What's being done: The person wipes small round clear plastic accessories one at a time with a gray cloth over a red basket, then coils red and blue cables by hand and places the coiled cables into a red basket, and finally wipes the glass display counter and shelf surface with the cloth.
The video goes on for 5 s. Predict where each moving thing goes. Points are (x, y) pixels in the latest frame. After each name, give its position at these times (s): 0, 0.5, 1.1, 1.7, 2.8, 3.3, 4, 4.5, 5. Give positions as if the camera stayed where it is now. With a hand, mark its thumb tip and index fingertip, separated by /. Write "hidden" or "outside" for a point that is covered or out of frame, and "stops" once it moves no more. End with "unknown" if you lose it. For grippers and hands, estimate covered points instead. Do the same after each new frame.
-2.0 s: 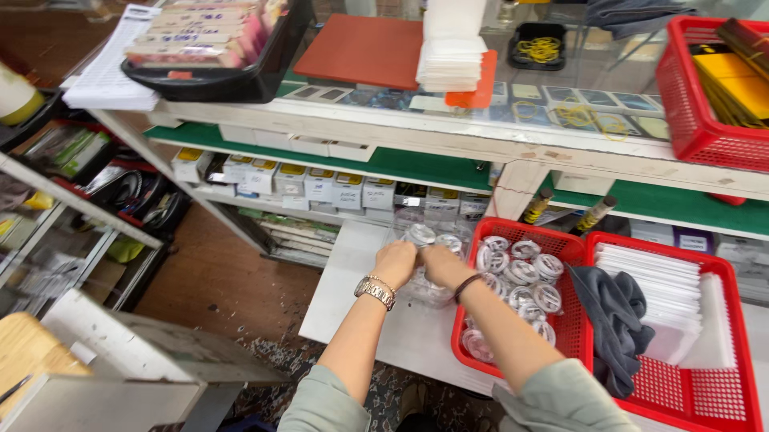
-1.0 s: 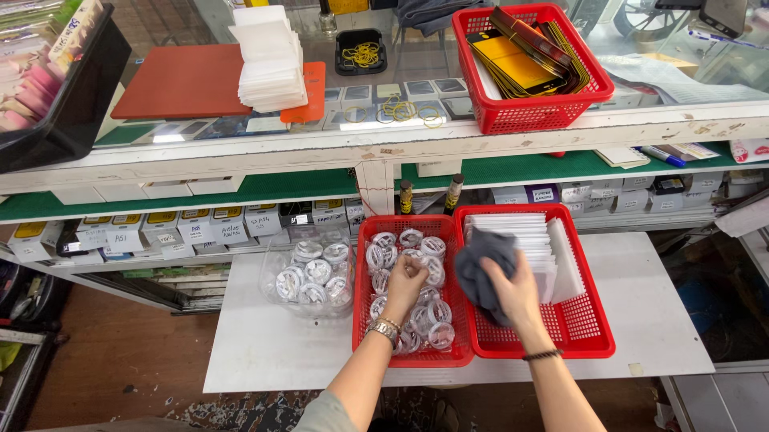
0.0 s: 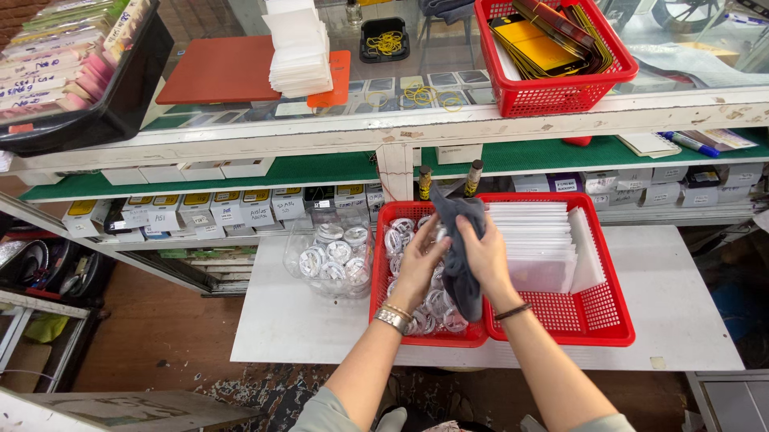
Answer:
gray cloth: (461, 250) (507, 241) (448, 225) (446, 231) (466, 260) (466, 260) (506, 276) (455, 247) (432, 233)
round clear case with white cable: (440, 235) hidden hidden (430, 217) (386, 238) (355, 233) hidden hidden hidden
round clear case with white cable: (454, 319) (455, 301) (432, 266) (407, 229) hidden hidden hidden hidden hidden
round clear case with white cable: hidden hidden hidden hidden hidden hidden (458, 303) (439, 267) (418, 230)
left hand: (443, 242)/(437, 220) (457, 298)/(461, 292) (441, 241)/(446, 234) (400, 222)/(405, 216) (378, 234)/(376, 225) (361, 237)/(356, 236) (464, 293)/(457, 290) (455, 249)/(464, 246) (422, 226)/(422, 220)
right hand: (461, 219)/(462, 217) (516, 206)/(528, 202) (449, 232)/(462, 219) (444, 215)/(443, 210) (389, 236)/(383, 211) (350, 237)/(344, 225) (505, 284)/(518, 284) (460, 252)/(476, 229) (447, 228)/(449, 216)

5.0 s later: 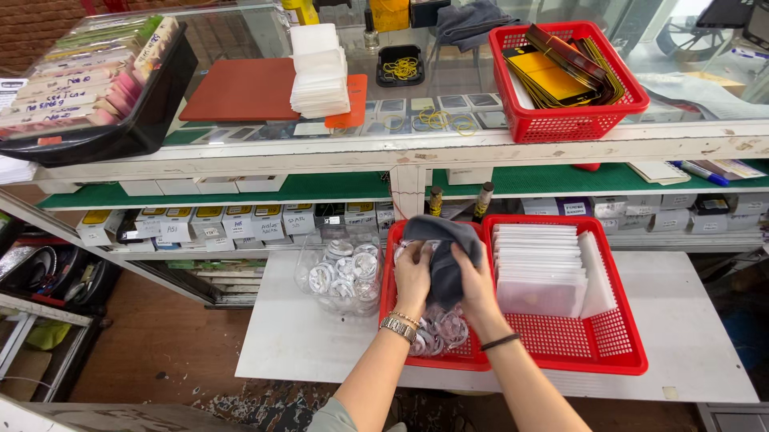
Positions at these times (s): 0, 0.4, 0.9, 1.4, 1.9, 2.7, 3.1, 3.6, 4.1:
gray cloth: (445, 254) (465, 237) (423, 243) (497, 251) (474, 282) (429, 311) (429, 311) (429, 311) hidden
round clear case with white cable: (428, 250) (446, 258) hidden hidden hidden (359, 267) (358, 273) hidden hidden
round clear case with white cable: hidden hidden hidden (447, 312) (444, 288) (360, 281) hidden hidden hidden
left hand: (432, 246)/(432, 240) (428, 252)/(443, 245) (424, 249)/(430, 243) (453, 307)/(452, 300) (451, 294)/(452, 291) (355, 265)/(350, 254) (331, 276)/(333, 270) (302, 290)/(306, 282) outside
right hand: (458, 250)/(459, 237) (467, 224)/(478, 220) (441, 236)/(450, 223) (514, 228)/(520, 225) (482, 269)/(489, 258) (369, 268)/(362, 249) (356, 266)/(345, 265) (301, 267)/(296, 252) outside

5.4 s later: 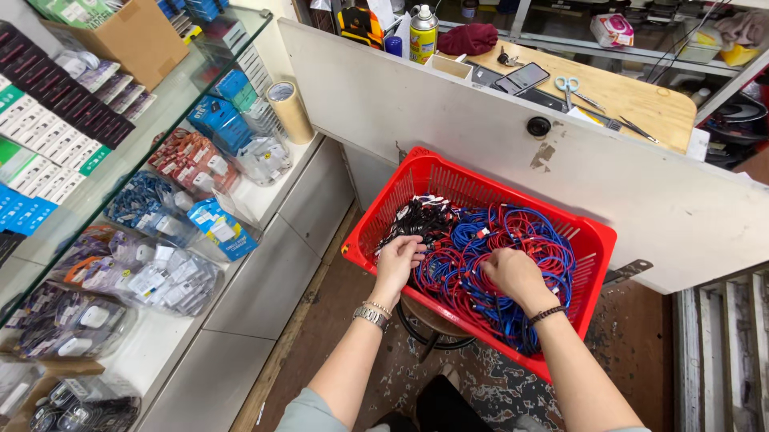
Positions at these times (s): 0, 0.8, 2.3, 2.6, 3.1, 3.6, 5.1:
red charging cable: (483, 271) (498, 236) (468, 216) (461, 224) (453, 208) (466, 215) (481, 168)
left hand: (413, 242)/(421, 239) (482, 227)/(492, 231) (454, 195)/(460, 196) (420, 170)/(427, 158) (461, 172)/(473, 163) (451, 236)/(451, 244) (431, 162)/(423, 160)
right hand: (479, 263)/(489, 264) (514, 215)/(503, 225) (480, 207)/(476, 214) (534, 214)/(529, 225) (470, 204)/(475, 196) (479, 180)/(473, 169) (507, 180)/(500, 180)

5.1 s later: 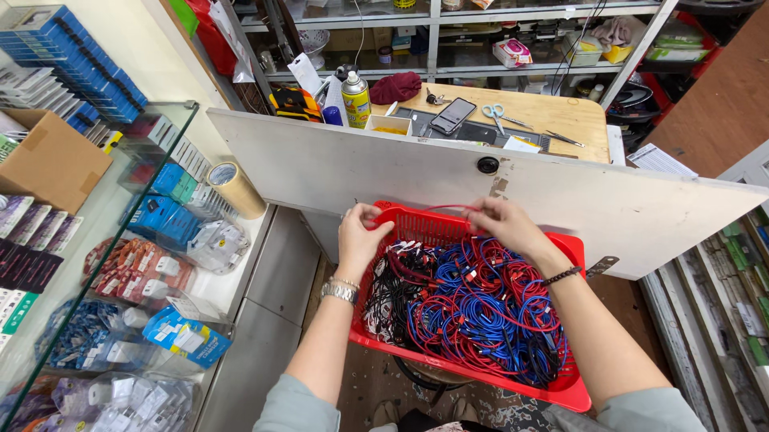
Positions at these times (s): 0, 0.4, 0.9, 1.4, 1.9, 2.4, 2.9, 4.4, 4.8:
red charging cable: (442, 211) (429, 239) (448, 242) (470, 243) (484, 252) (441, 233) (389, 236) (405, 281) (405, 281)
blue charging cable: hidden hidden hidden hidden hidden hidden hidden (541, 290) (517, 228)
left hand: (394, 217)/(386, 215) (424, 209)/(440, 215) (373, 187)/(382, 192) (342, 198)/(358, 195) (331, 197)/(347, 199) (436, 200)/(453, 206) (390, 197)/(395, 213) (521, 297)/(512, 294) (508, 242)/(514, 250)
right hand: (469, 217)/(461, 217) (426, 246)/(422, 242) (564, 233)/(568, 257) (638, 258)/(624, 270) (665, 264)/(652, 266) (453, 179)/(443, 184) (396, 279)/(393, 251) (555, 270)/(555, 273) (531, 250)/(538, 242)

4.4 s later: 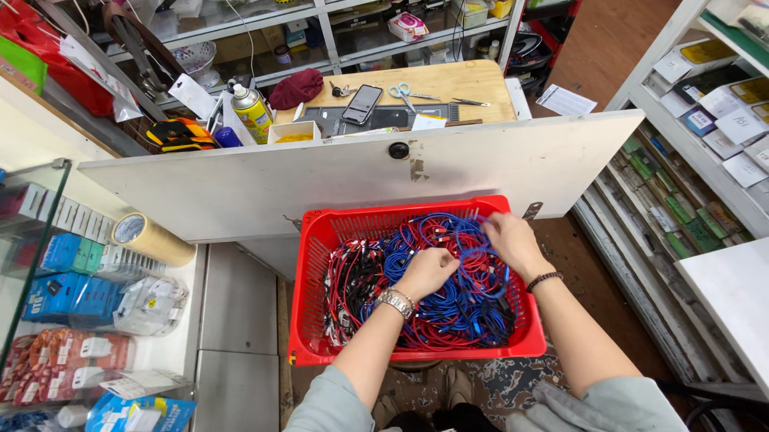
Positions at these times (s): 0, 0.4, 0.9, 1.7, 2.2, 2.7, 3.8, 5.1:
blue charging cable: (477, 250) (442, 197) (414, 228) (374, 224) (390, 242) (451, 223) (477, 212) (364, 227)
left hand: (461, 262)/(453, 261) (434, 214)/(443, 220) (394, 238)/(395, 246) (358, 226)/(407, 238) (353, 216)/(365, 207) (329, 200)/(341, 200) (321, 199)/(339, 196) (358, 182)/(377, 185)
right hand: (484, 227)/(486, 229) (457, 215)/(462, 206) (446, 211)/(443, 227) (427, 207)/(423, 212) (447, 249)/(436, 253) (571, 202)/(579, 216) (639, 199)/(627, 208) (369, 166)/(366, 184)

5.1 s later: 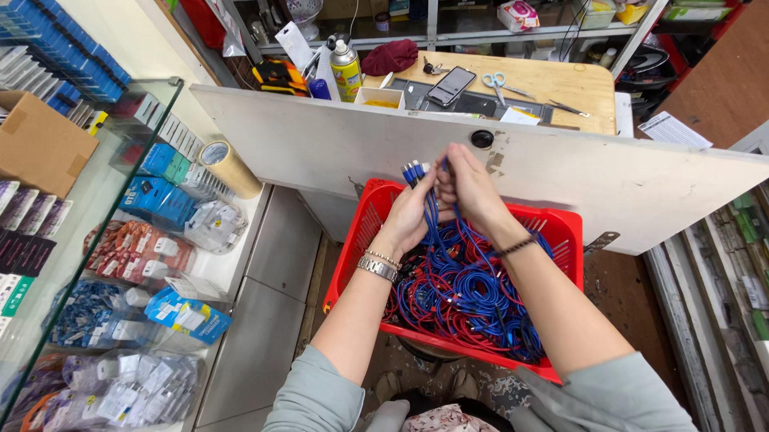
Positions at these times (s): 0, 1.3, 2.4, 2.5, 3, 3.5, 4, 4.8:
blue charging cable: (435, 210) (397, 237) stops
red charging cable: hidden (525, 270) (490, 250) (488, 228) (480, 246) (447, 248) (457, 223) (442, 197)
left hand: (436, 164)/(454, 171) (411, 270)/(401, 243) (515, 217)/(498, 230) (502, 203)/(495, 216) (399, 187)/(415, 196) (390, 194)/(389, 224) (398, 238)/(387, 266) (457, 197)/(446, 180)
right hand: (452, 150)/(443, 168) (360, 307)/(370, 291) (509, 239)/(517, 228) (481, 269)/(489, 250) (516, 241)/(516, 232) (484, 231)/(471, 217) (485, 208)/(478, 214) (457, 243)/(458, 228)

